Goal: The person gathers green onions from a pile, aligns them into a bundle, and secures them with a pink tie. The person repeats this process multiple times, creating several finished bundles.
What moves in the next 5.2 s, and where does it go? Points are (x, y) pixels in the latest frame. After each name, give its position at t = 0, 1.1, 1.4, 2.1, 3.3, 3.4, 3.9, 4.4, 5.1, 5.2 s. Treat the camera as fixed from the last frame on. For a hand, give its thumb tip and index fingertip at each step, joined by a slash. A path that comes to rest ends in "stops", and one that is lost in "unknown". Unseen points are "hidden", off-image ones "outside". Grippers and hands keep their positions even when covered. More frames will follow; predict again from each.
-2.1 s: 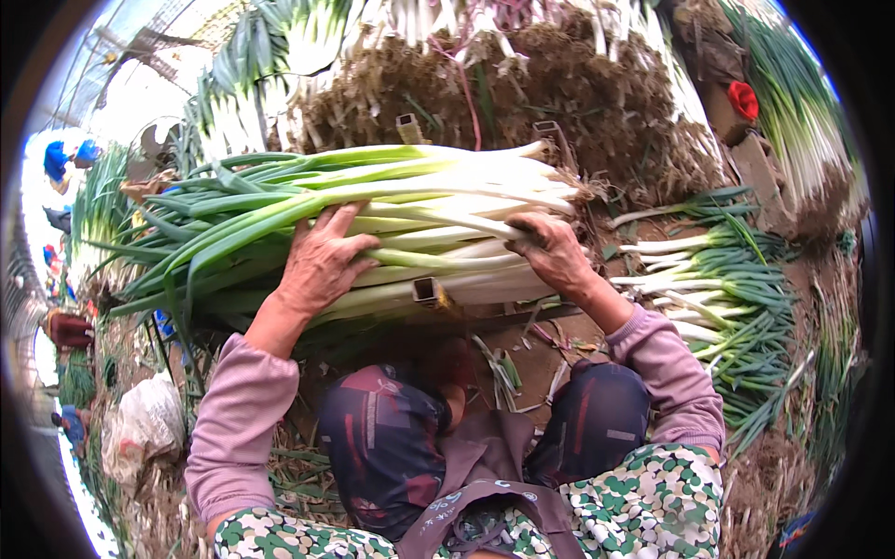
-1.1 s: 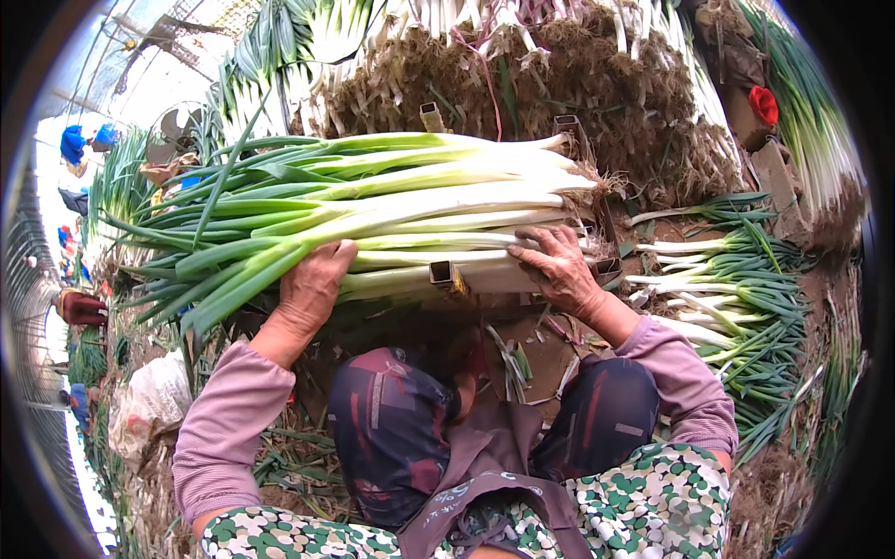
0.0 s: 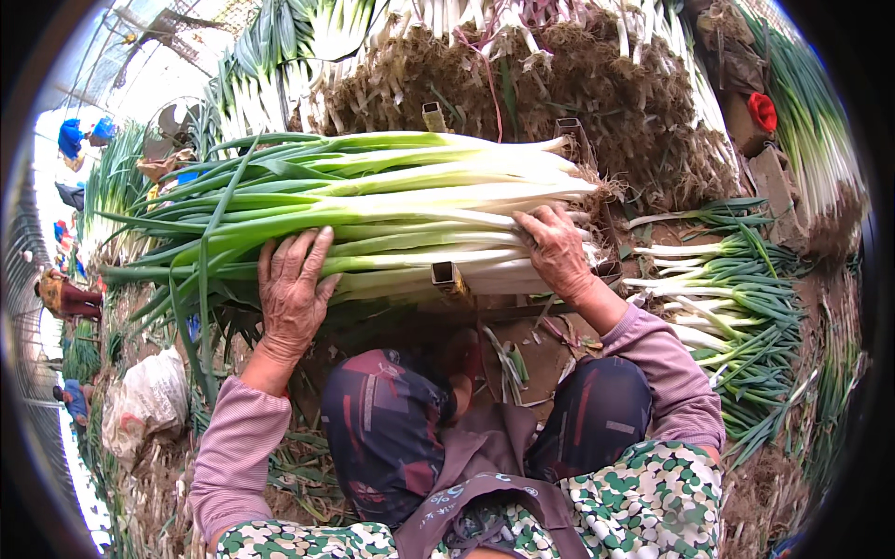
handful of green onions: (357, 217) (389, 239) (395, 243) (362, 240) (362, 240) (362, 240) (362, 240) (362, 240) hidden hidden
left hand: (331, 278)/(326, 232) (348, 269)/(377, 245) (348, 268)/(375, 243) (359, 256)/(381, 231) (219, 274)/(225, 235) (223, 277)/(226, 242) (211, 300)/(207, 251) (379, 237)/(378, 226) (345, 217)/(345, 198) (346, 221)/(343, 198)
right hand: (518, 233)/(518, 215) (519, 201)/(525, 205) (620, 173)/(616, 175) (484, 231)/(485, 180) (493, 233)/(500, 184) (490, 237)/(497, 189) (479, 232)/(482, 186) (477, 223)/(484, 183) (617, 246)/(615, 224) (664, 259)/(663, 250)

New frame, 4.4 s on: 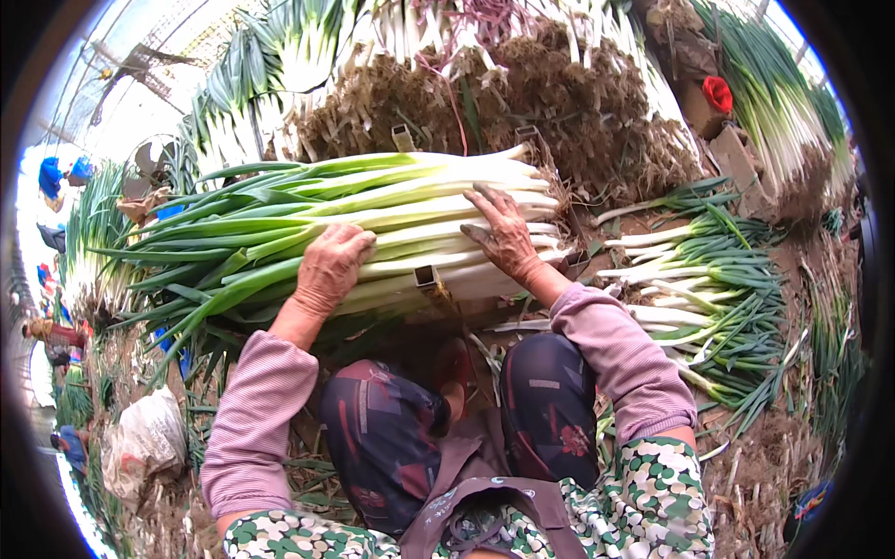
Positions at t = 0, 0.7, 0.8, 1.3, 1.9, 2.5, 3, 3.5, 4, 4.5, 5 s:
handful of green onions: hidden hidden hidden hidden hidden (683, 353) (696, 380) (689, 377) (686, 372) (737, 381) (838, 383)
small heap of green onions: hidden (697, 360) (697, 360) (697, 360) (697, 360) (691, 367) (687, 384) (688, 375) (710, 384) stops
left hand: (373, 250)/(372, 239) (339, 234)/(338, 217) (341, 237)/(336, 216) (363, 235)/(357, 224) (369, 234)/(361, 220) (361, 232)/(353, 222) (372, 235)/(360, 220) (362, 236)/(356, 221) (374, 240)/(362, 220) (360, 241)/(351, 221) (335, 236)/(336, 213)
right hand: (461, 232)/(464, 194) (590, 237)/(587, 218) (638, 247)/(637, 240) (656, 298)/(660, 296) (676, 314)/(683, 312) (676, 321)/(688, 319) (680, 385)/(686, 383) (676, 370)/(684, 376) (657, 357)/(660, 363) (738, 386)/(729, 387) unknown

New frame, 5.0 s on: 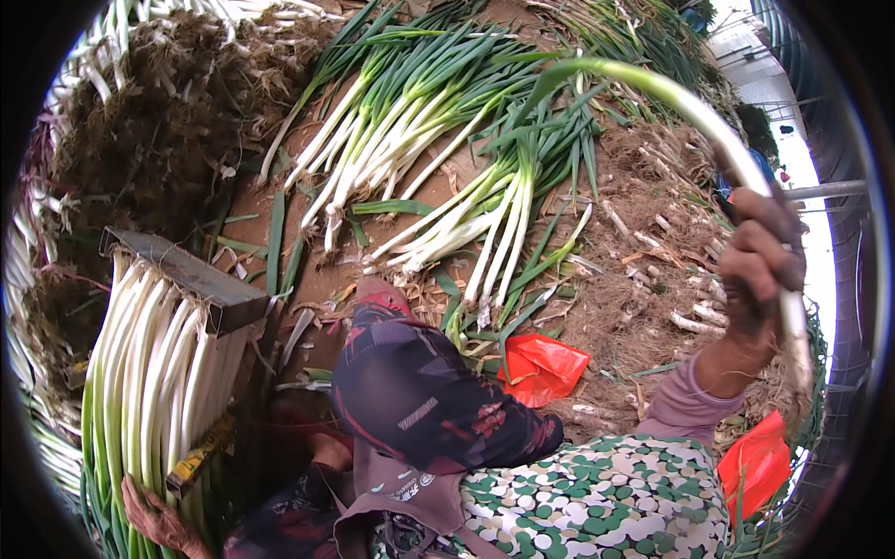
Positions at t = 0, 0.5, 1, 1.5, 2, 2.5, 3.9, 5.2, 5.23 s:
handful of green onions: (706, 119) (489, 184) (467, 184) (683, 52) (506, 105) hidden (476, 139) (102, 450) (101, 450)
left hand: (141, 492)/(123, 478) (140, 484)/(123, 469) (142, 502)/(128, 492) (140, 487)/(121, 474) (141, 498)/(123, 486) (138, 489)/(120, 476) (148, 499)/(129, 487) (153, 476)/(131, 467) (155, 480)/(132, 470)
right hand: (774, 180)/(709, 141) (456, 210)/(457, 213) (428, 202)/(421, 203) (699, 49)/(697, 40) (519, 113)/(497, 112) outside (456, 159)/(448, 160) (121, 350)/(103, 341) (123, 351)/(103, 341)

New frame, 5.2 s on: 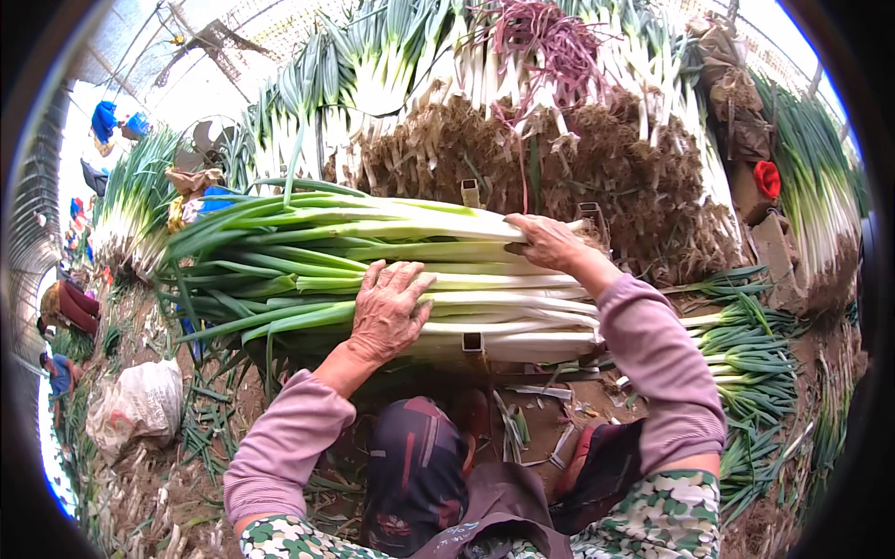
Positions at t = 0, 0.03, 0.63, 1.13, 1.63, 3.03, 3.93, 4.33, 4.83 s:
handful of green onions: (399, 224) (398, 222) (427, 217) (441, 212) (415, 215) (380, 222) hidden hidden hidden
left hand: (430, 300)/(432, 274) (428, 302)/(431, 274) (411, 241)/(412, 197) (430, 232)/(428, 198) (430, 203)/(418, 199) (309, 209)/(307, 203) (384, 218)/(386, 202) unknown
right hand: (516, 246)/(511, 222) (514, 248)/(510, 222) (519, 240)/(516, 206) (532, 228)/(534, 207) (514, 228)/(521, 213) (509, 228)/(515, 214) (692, 344)/(700, 344) (678, 418)/(679, 422) (682, 367)/(687, 372)

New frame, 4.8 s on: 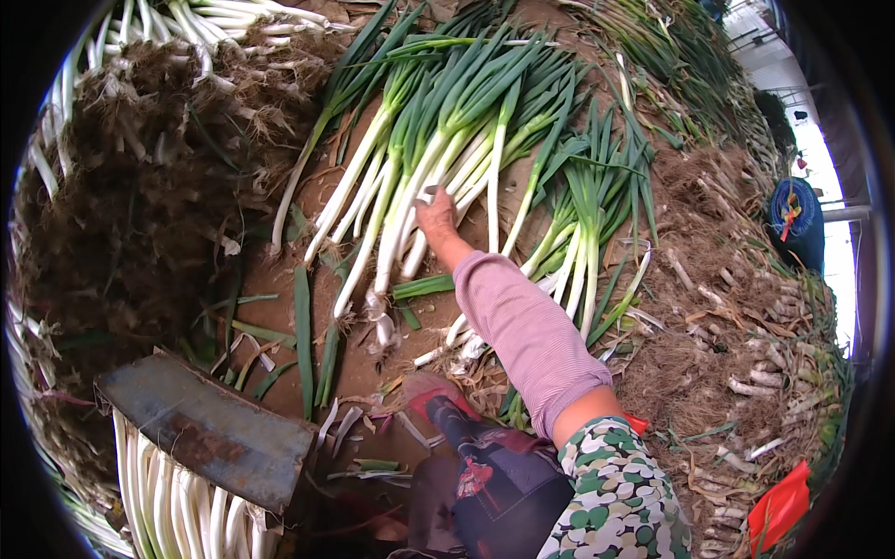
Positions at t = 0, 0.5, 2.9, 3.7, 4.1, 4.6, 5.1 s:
handful of green onions: (473, 168) (488, 162) (546, 205) hidden hidden (161, 556) (169, 548)
right hand: (415, 202)/(427, 194) (467, 207)/(474, 204) (552, 244)/(529, 236) unknown

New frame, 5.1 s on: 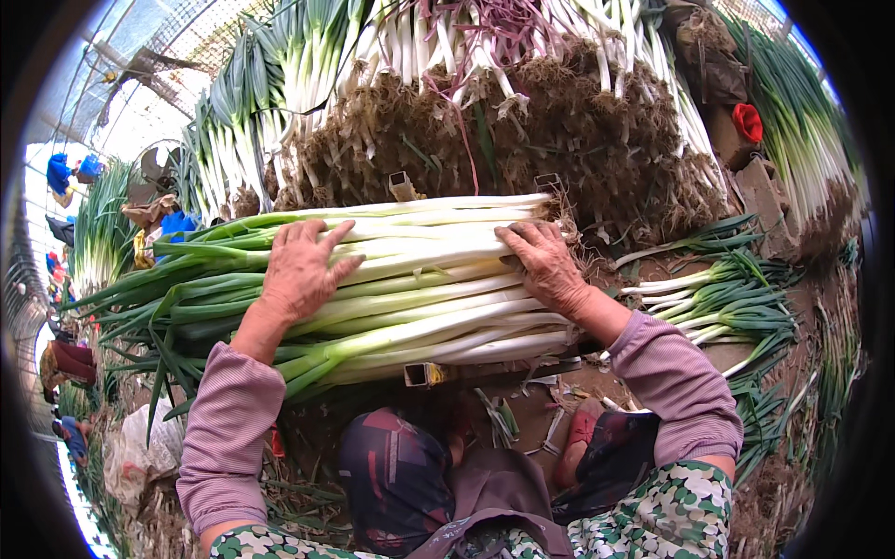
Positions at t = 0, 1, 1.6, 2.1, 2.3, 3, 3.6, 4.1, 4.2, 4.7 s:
handful of green onions: (371, 249) (380, 262) (333, 256) (393, 237) (393, 237) hidden hidden hidden hidden hidden
handful of green onions: hidden hidden hidden (751, 324) (751, 324) (711, 333) (723, 344) (720, 342) (713, 343) (713, 382)
left hand: (361, 261)/(346, 225) (379, 288)/(386, 244) (373, 288)/(351, 225) (328, 273)/(326, 230) (311, 263)/(317, 230) (313, 266)/(301, 223) (304, 262)/(291, 224) (319, 266)/(309, 229) (329, 260)/(317, 223) (342, 261)/(325, 223)
right hand: (518, 258)/(503, 228) (520, 262)/(513, 246) (461, 241)/(466, 206) (483, 238)/(488, 203) (635, 257)/(648, 241) (675, 346)/(683, 353) (686, 341)/(692, 350) (688, 338)/(693, 350) (692, 348)/(691, 357) (696, 393)/(691, 387)

